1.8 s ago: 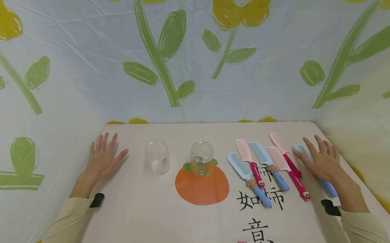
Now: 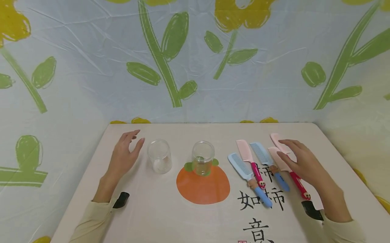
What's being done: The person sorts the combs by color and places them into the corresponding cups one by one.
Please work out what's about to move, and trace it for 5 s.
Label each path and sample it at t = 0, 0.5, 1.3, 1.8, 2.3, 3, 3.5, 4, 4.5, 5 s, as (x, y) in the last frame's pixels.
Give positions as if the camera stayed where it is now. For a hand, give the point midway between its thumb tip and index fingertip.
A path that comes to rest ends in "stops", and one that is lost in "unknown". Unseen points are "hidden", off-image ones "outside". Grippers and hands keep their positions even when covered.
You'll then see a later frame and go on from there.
light blue comb: (250, 180) (250, 180) (250, 180) (250, 180) (248, 178) (249, 178) (250, 175) (253, 170) (251, 162) (251, 145)
left hand: (148, 136) (155, 137) (168, 147) (169, 149) stops
right hand: (285, 149) (274, 150) (261, 153) (254, 163) (250, 176) (251, 174) (253, 168) (255, 163) (258, 154) (261, 140)

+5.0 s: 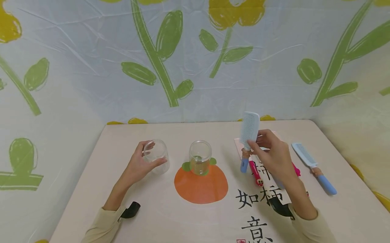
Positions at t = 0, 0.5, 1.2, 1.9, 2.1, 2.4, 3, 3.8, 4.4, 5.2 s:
light blue comb: (248, 144) (249, 130) (242, 115) (216, 110) (203, 113) (191, 115) (174, 122) (155, 136) (151, 147) (153, 146)
right hand: (258, 139) (259, 127) (253, 113) (226, 112) (213, 113) (202, 116) (183, 121) (163, 134) (158, 144) (160, 142)

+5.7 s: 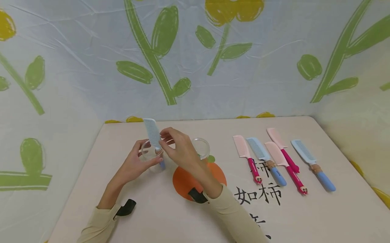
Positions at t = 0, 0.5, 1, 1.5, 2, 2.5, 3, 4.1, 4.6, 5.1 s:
right hand: (166, 139) (179, 136) (195, 136) (213, 136) (229, 139) (243, 143) (257, 148) (271, 155) stops

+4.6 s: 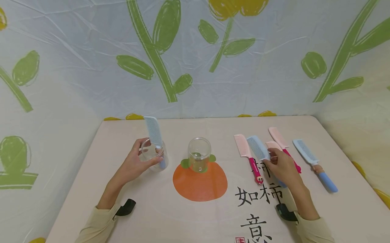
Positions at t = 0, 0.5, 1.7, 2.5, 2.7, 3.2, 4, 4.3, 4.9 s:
light blue comb: (267, 159) (267, 158) (271, 142) (263, 134) (260, 132) (249, 131) (226, 125) (216, 123) (195, 119)
right hand: (272, 156) (272, 154) (282, 142) (275, 133) (272, 132) (262, 129) (239, 124) (228, 122) (205, 119)

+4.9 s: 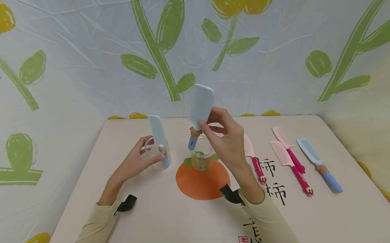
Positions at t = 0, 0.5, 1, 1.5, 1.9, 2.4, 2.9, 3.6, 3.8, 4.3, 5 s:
light blue comb: (198, 118) (179, 118) (161, 122) (155, 130) (153, 136) (153, 140) (153, 145) stops
right hand: (208, 118) (189, 117) (171, 120) (163, 127) (161, 132) (160, 136) (159, 138) (173, 140) (179, 140) (196, 139) (225, 135)

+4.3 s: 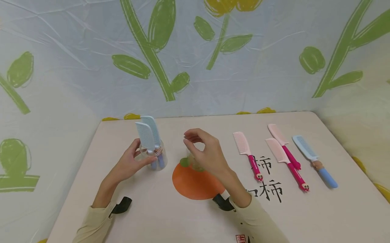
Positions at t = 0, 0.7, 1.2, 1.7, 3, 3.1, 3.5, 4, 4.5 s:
right hand: (191, 139) (220, 134) (239, 135) (254, 135) (289, 139) (291, 140) (303, 143) (313, 149) (318, 153)

